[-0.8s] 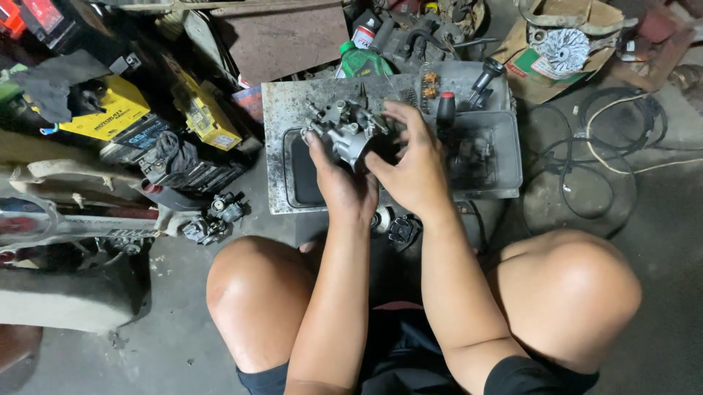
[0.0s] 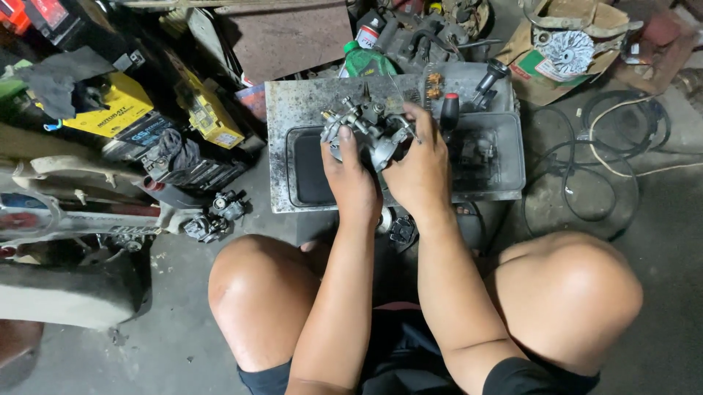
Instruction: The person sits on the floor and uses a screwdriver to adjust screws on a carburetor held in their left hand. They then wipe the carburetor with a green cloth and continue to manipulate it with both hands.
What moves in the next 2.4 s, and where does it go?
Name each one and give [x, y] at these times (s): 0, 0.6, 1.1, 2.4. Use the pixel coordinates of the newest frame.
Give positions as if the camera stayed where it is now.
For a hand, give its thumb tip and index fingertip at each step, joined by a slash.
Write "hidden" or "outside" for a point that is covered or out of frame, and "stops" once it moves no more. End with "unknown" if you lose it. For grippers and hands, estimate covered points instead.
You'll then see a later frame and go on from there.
silver metal carburetor: [368, 133] [345, 136] [348, 132] [401, 110]
left hand: [344, 135]/[322, 145] [301, 127]/[334, 117] [307, 132]/[341, 126] [410, 150]/[336, 100]
right hand: [384, 149]/[407, 107] [398, 139]/[398, 143] [368, 152]/[369, 152] [440, 114]/[424, 116]

